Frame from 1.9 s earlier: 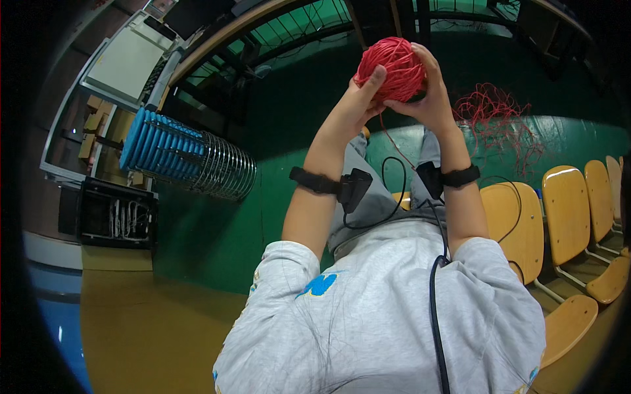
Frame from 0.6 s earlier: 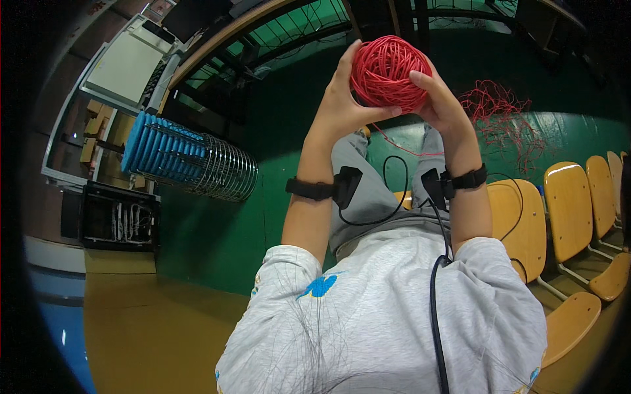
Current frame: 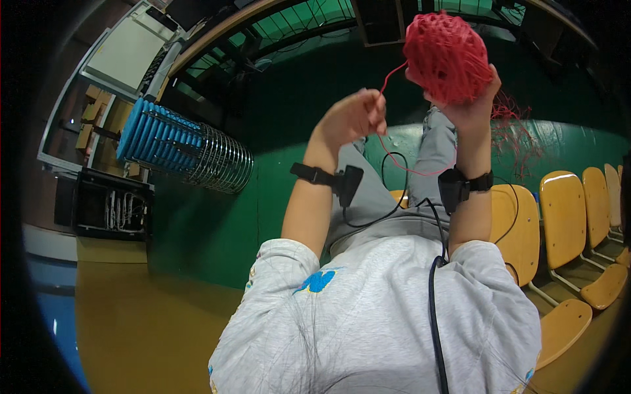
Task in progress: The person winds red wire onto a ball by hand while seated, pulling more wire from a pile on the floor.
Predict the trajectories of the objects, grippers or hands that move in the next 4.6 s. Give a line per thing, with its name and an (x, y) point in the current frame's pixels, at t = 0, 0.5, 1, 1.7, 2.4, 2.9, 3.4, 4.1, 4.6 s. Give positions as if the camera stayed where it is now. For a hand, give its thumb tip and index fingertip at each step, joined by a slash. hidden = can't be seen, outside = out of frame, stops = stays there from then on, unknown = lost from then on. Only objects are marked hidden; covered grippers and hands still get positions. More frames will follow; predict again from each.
ball of red wire: (447, 58) (452, 74) (462, 72) (440, 72) (455, 57) (440, 62) (458, 68) (460, 66) (447, 70)
loose red wire: (382, 103) (389, 96) (404, 95) (387, 75) (459, 139) (447, 124) (449, 106) (450, 102) (443, 108)
left hand: (360, 86)/(381, 108) (391, 95)/(396, 109) (404, 103)/(411, 118) (384, 75)/(397, 84) (479, 88)/(443, 70) (450, 64)/(438, 63) (448, 60)/(455, 64) (442, 66)/(459, 93) (441, 67)/(453, 76)
right hand: (493, 65)/(447, 39) (467, 76)/(465, 56) (495, 86)/(452, 57) (467, 80)/(445, 57) (454, 81)/(466, 42) (446, 100)/(456, 54) (475, 67)/(466, 67) (462, 88)/(468, 50) (452, 96)/(455, 61)

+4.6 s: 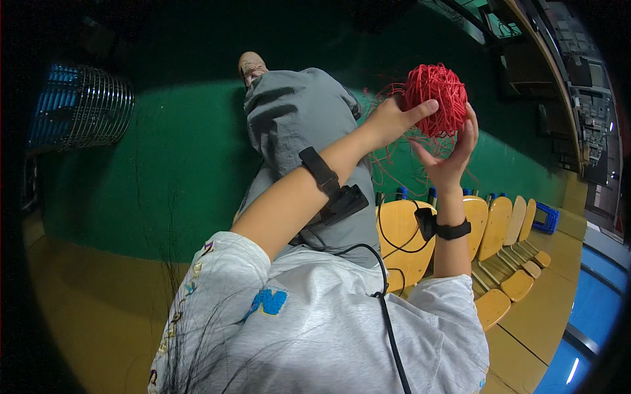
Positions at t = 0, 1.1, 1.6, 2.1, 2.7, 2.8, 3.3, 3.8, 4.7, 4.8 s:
ball of red wire: (435, 100) (488, 112) (459, 111) (436, 113) (450, 116) (451, 121) (462, 121) (476, 118) (449, 110) (455, 111)
loose red wire: (396, 133) (427, 121) (415, 129) (397, 141) (406, 146) (406, 146) (414, 138) (425, 126) (414, 148) (419, 148)
left hand: (435, 104)/(432, 103) (438, 107)/(428, 135) (439, 115)/(421, 133) (440, 108)/(417, 135) (437, 106)/(429, 132) (439, 113)/(437, 130) (447, 122)/(432, 139) (433, 96)/(429, 133) (450, 120)/(425, 80) (447, 122)/(427, 88)
right hand: (420, 134)/(462, 118) (507, 132)/(496, 114) (444, 121)/(486, 106) (415, 131)/(437, 116) (489, 145)/(483, 121) (493, 152)/(460, 118) (488, 138)/(477, 117) (463, 129)/(505, 115) (463, 152)/(505, 137) (506, 152)/(521, 139)

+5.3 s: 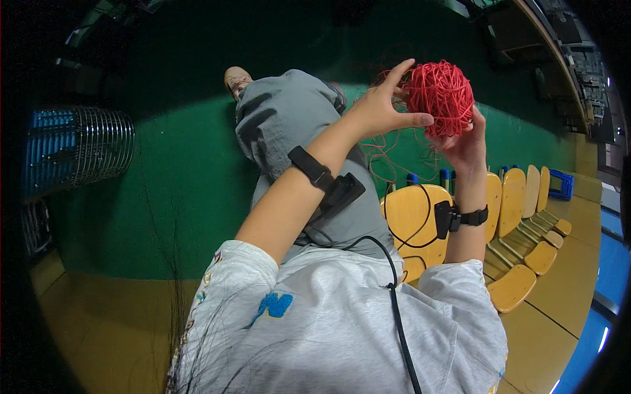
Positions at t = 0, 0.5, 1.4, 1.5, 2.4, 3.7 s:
ball of red wire: (439, 98) (484, 90) (427, 85) (432, 85) (439, 104) (513, 120)
loose red wire: (396, 113) (420, 113) (400, 127) (405, 127) (393, 116) (421, 110)
left hand: (431, 126)/(409, 64) (423, 115)/(406, 131) (422, 81)/(422, 102) (426, 87)/(423, 101) (435, 135)/(429, 102) (409, 122)/(406, 108)
right hand: (476, 105)/(447, 88) (491, 106)/(512, 91) (424, 121)/(465, 103) (452, 116)/(485, 99) (479, 111)/(444, 93) (535, 151)/(513, 108)

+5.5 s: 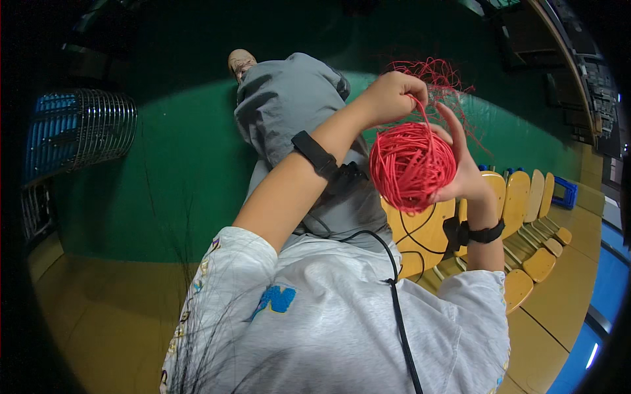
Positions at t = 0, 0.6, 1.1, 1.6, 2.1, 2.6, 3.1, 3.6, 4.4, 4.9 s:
ball of red wire: (412, 166) (490, 100) (432, 98) (432, 140) (442, 179) (466, 189) (481, 240) (532, 140) (510, 96) (554, 111)
loose red wire: (421, 103) (424, 106) (401, 127) (417, 116) (423, 145) (437, 145) (440, 145) (444, 120) (422, 116) (422, 102)
left hand: (408, 102)/(422, 107) (401, 121)/(405, 126) (394, 137)/(396, 139) (413, 136)/(416, 122) (422, 158)/(418, 139) (479, 151)/(461, 153) (437, 153)/(430, 168) (440, 126)/(428, 135) (422, 134)/(410, 134) (412, 104)/(386, 116)
right hand: (434, 205)/(438, 105) (518, 121)/(496, 91) (431, 102)/(455, 81) (437, 148)/(423, 99) (458, 181)/(424, 154) (494, 196)/(455, 156) (511, 248)/(484, 179) (556, 173)/(534, 125) (536, 116)/(515, 87) (564, 119)/(564, 102)

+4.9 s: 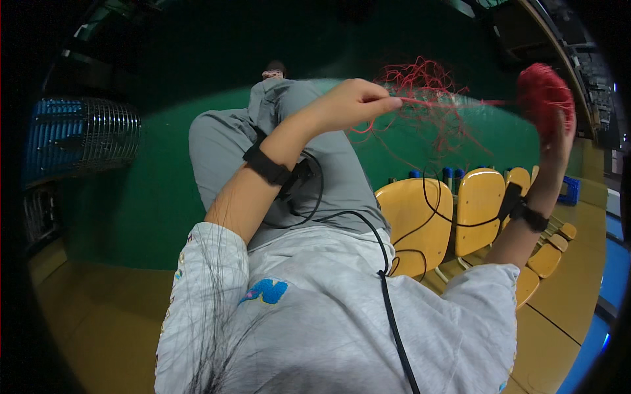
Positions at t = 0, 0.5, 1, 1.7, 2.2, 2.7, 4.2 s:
ball of red wire: (545, 101) (387, 190) (480, 87) (412, 134) (442, 135) (481, 129) (506, 146)
loose red wire: (409, 101) (406, 98) (405, 100) (410, 99) (405, 88) (399, 96) (387, 114)
left hand: (399, 104)/(376, 118) (400, 97)/(385, 86) (401, 98)/(396, 109) (411, 114)/(395, 98) (411, 95)/(416, 92) (396, 94)/(400, 94) (384, 122)/(386, 135)
right hand: (555, 108)/(555, 91) (410, 215)/(392, 137) (518, 102)/(487, 71) (417, 158)/(421, 97) (466, 112)/(443, 80) (499, 120)/(463, 87) (507, 131)/(472, 105)

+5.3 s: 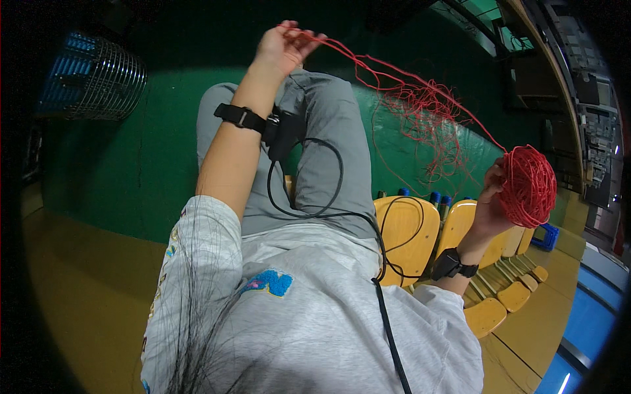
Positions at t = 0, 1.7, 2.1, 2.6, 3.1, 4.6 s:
ball of red wire: (527, 186) (608, 172) (606, 190) (600, 198) (598, 205) (570, 203)
loose red wire: (404, 87) (400, 75) (407, 78) (402, 81) (394, 86) (385, 67)
left hand: (292, 22)/(300, 25) (400, 71)/(392, 74) (409, 75)/(404, 75) (385, 64)/(392, 73) (375, 93)/(375, 90) (300, 68)/(310, 63)
right hand: (534, 207)/(519, 159) (598, 209)/(596, 112) (598, 212)/(597, 136) (592, 227)/(594, 149) (593, 237)/(600, 162) (583, 241)/(584, 191)

